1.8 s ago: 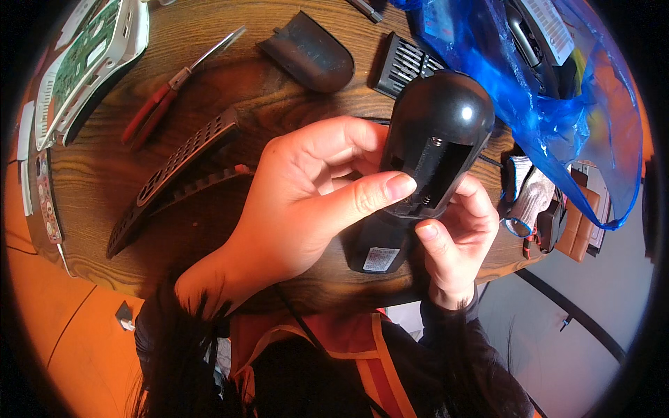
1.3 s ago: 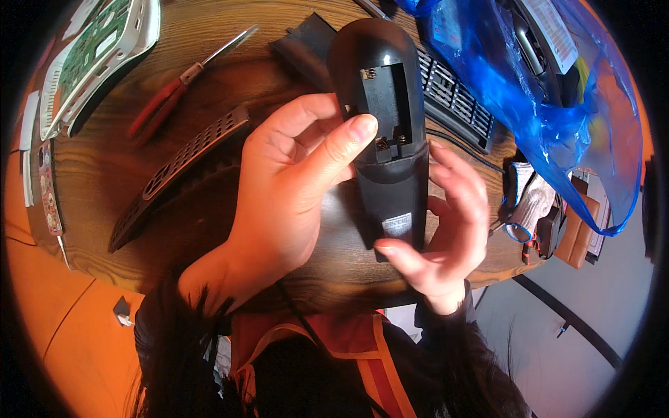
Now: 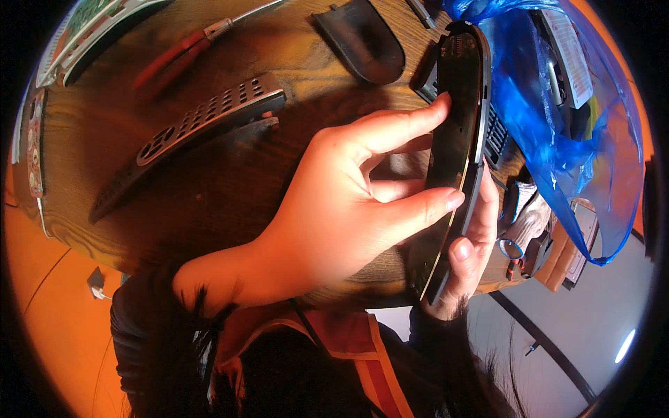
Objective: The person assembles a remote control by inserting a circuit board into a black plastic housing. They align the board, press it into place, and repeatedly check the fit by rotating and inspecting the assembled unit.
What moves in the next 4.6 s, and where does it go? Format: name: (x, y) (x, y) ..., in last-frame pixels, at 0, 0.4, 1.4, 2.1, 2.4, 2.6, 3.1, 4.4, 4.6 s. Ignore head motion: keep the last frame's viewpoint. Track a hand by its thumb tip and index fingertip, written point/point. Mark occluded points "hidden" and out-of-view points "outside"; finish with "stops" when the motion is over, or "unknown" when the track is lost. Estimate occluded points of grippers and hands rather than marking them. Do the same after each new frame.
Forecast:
black plastic remote back housing: (476, 172) (483, 168) (471, 170) (453, 182) (449, 179) (450, 178) (457, 172) (452, 171) (451, 171)
long green remote circuit board: (452, 167) (448, 166) (434, 164) (421, 165) stops
left hand: (447, 204)/(444, 98) (449, 187)/(447, 117) (443, 181)/(421, 107) (433, 171)/(412, 100) (432, 170)/(408, 99) (427, 168)/(406, 99) (430, 168)/(412, 95) (423, 174)/(423, 110) (423, 176)/(422, 112)
right hand: (463, 245)/(474, 149) (481, 242)/(468, 161) (491, 225)/(456, 155) (473, 221)/(453, 141) (464, 219)/(451, 145) (459, 219)/(451, 147) (469, 225)/(452, 148) (472, 220)/(450, 145) (470, 217)/(448, 146)

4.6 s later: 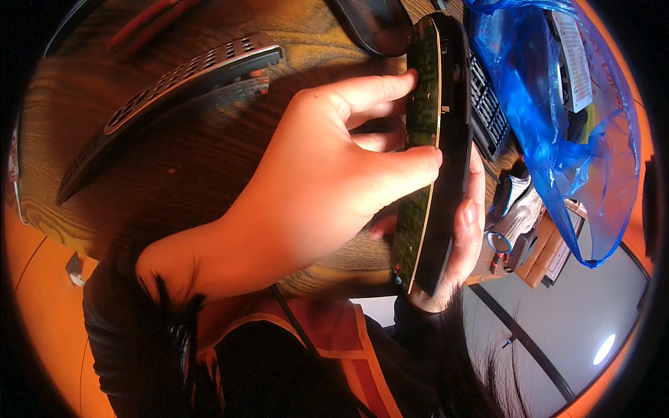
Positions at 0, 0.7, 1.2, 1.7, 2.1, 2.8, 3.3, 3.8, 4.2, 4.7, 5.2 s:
black plastic remote back housing: (455, 157) (458, 156) (470, 154) (484, 144) (488, 143) (483, 138) (532, 131) (408, 98) (416, 123) (416, 117) (422, 104)
long green remote circuit board: (421, 144) (427, 148) (439, 151) (455, 139) (452, 135) (446, 134) (511, 119) hidden hidden hidden hidden
left hand: (429, 159)/(429, 91) (428, 159)/(423, 88) (440, 173)/(437, 86) (435, 188)/(449, 88) (445, 185)/(432, 57) (456, 159)/(463, 114) (451, 186)/(450, 94) (434, 136)/(444, 106) (431, 194)/(454, 147) (450, 190)/(467, 148) (449, 155)/(453, 111)
right hand: (477, 208)/(449, 131) (467, 208)/(450, 134) (462, 218)/(462, 134) (468, 225)/(461, 141) (474, 220)/(456, 148) (414, 217)/(435, 142) (458, 187)/(496, 146) (415, 194)/(449, 153) (413, 190)/(456, 151) (417, 187)/(461, 151) (415, 203)/(452, 159)

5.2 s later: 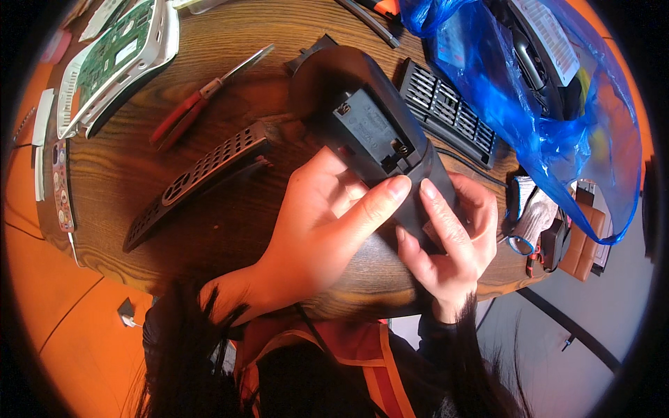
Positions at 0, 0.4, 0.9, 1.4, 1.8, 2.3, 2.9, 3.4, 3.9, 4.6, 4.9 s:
black plastic remote back housing: (382, 146) (384, 159) (390, 169) (390, 171) (396, 180) (396, 181) (382, 147) (428, 139) (451, 146) (431, 154) (428, 154)
long green remote circuit board: hidden hidden hidden hidden hidden hidden hidden (412, 147) (412, 155) (403, 160) (401, 158)
left hand: (400, 185)/(401, 146) (383, 158)/(392, 146) (374, 144)/(394, 143) (363, 134)/(388, 138) (371, 138)/(393, 149) (369, 134)/(395, 147) (384, 151)/(393, 136) (411, 188)/(419, 141) (417, 200)/(406, 130) (405, 199)/(402, 139) (404, 195)/(404, 138)
right hand: (408, 226)/(417, 184) (400, 245)/(412, 187) (404, 309)/(414, 213) (410, 316)/(415, 226) (415, 302)/(413, 277) (423, 304)/(416, 270) (370, 262)/(396, 198) (398, 258)/(434, 188) (450, 257)/(449, 175) (439, 264)/(442, 173) (434, 264)/(437, 174)

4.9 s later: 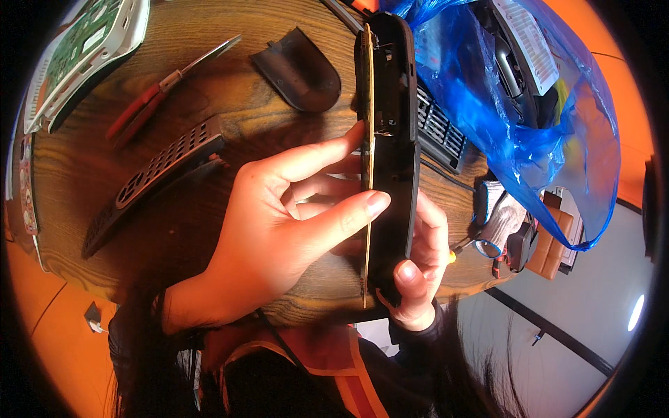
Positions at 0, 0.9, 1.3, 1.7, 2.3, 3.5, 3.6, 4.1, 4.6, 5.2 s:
black plastic remote back housing: (397, 159) (398, 158) (407, 159) (403, 163) (389, 167) (389, 170) (388, 170) stops
long green remote circuit board: (368, 162) (369, 162) (374, 162) (370, 166) (356, 166) (358, 168) (358, 168) (356, 168) (355, 160) (350, 161)
left hand: (370, 202)/(372, 140) (373, 203)/(372, 139) (377, 207)/(370, 139) (370, 202)/(372, 142) (368, 181)/(368, 139) (366, 177)/(367, 139) (367, 176)/(368, 138) (362, 177)/(329, 116) (360, 171)/(328, 108) (356, 173)/(337, 100)
right hand: (402, 274)/(406, 179) (408, 270)/(407, 178) (420, 275)/(412, 178) (423, 269)/(413, 177) (431, 245)/(396, 169) (437, 249)/(400, 165) (436, 249)/(400, 165) unknown

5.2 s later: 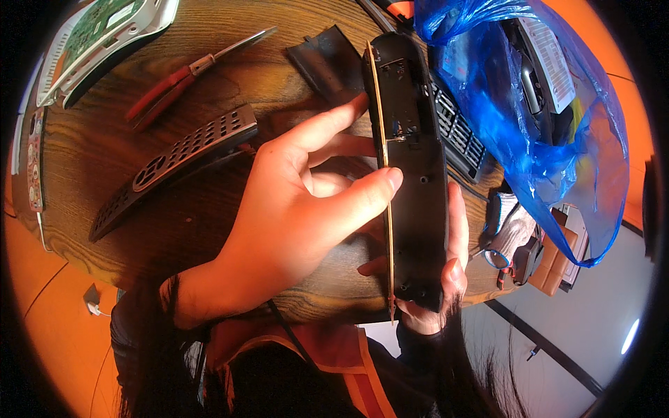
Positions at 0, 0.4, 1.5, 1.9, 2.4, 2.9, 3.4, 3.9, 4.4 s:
black plastic remote back housing: (416, 169) (436, 165) (458, 168) (457, 164) (477, 154) (486, 126) hidden hidden hidden
long green remote circuit board: (384, 162) (396, 164) (408, 168) (407, 167) (421, 158) (404, 136) (418, 129) (432, 101) (463, 145)
left hand: (393, 175)/(372, 102) (398, 194)/(378, 102) (409, 207)/(388, 99) (412, 210)/(383, 98) (412, 229)/(382, 98) (399, 204)/(391, 119) (391, 201)/(368, 112) (404, 206)/(410, 173) (431, 213)/(412, 189)
right hand: (464, 267)/(436, 179) (467, 277)/(450, 191) (476, 283)/(463, 197) (468, 288)/(467, 197) (441, 294)/(468, 222) (433, 256)/(423, 206) unknown

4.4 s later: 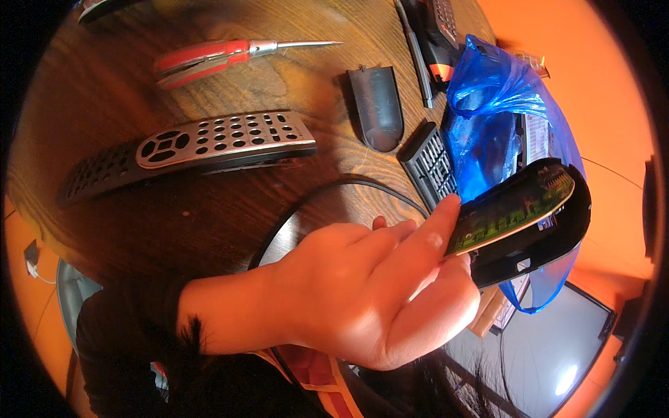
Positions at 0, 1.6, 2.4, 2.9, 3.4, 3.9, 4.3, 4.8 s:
black plastic remote back housing: hidden hidden hidden (462, 176) (413, 188) (417, 188) (423, 197) (412, 188)
long green remote circuit board: (491, 222) (490, 291) (488, 276) (443, 164) (404, 157) hidden hidden hidden
left hand: (454, 261)/(450, 243) (468, 318)/(467, 327) (450, 322)/(438, 321) (417, 258)/(422, 219) (385, 209)/(400, 140) (418, 261)/(424, 194) (421, 265)/(436, 202) (414, 247)/(424, 199)

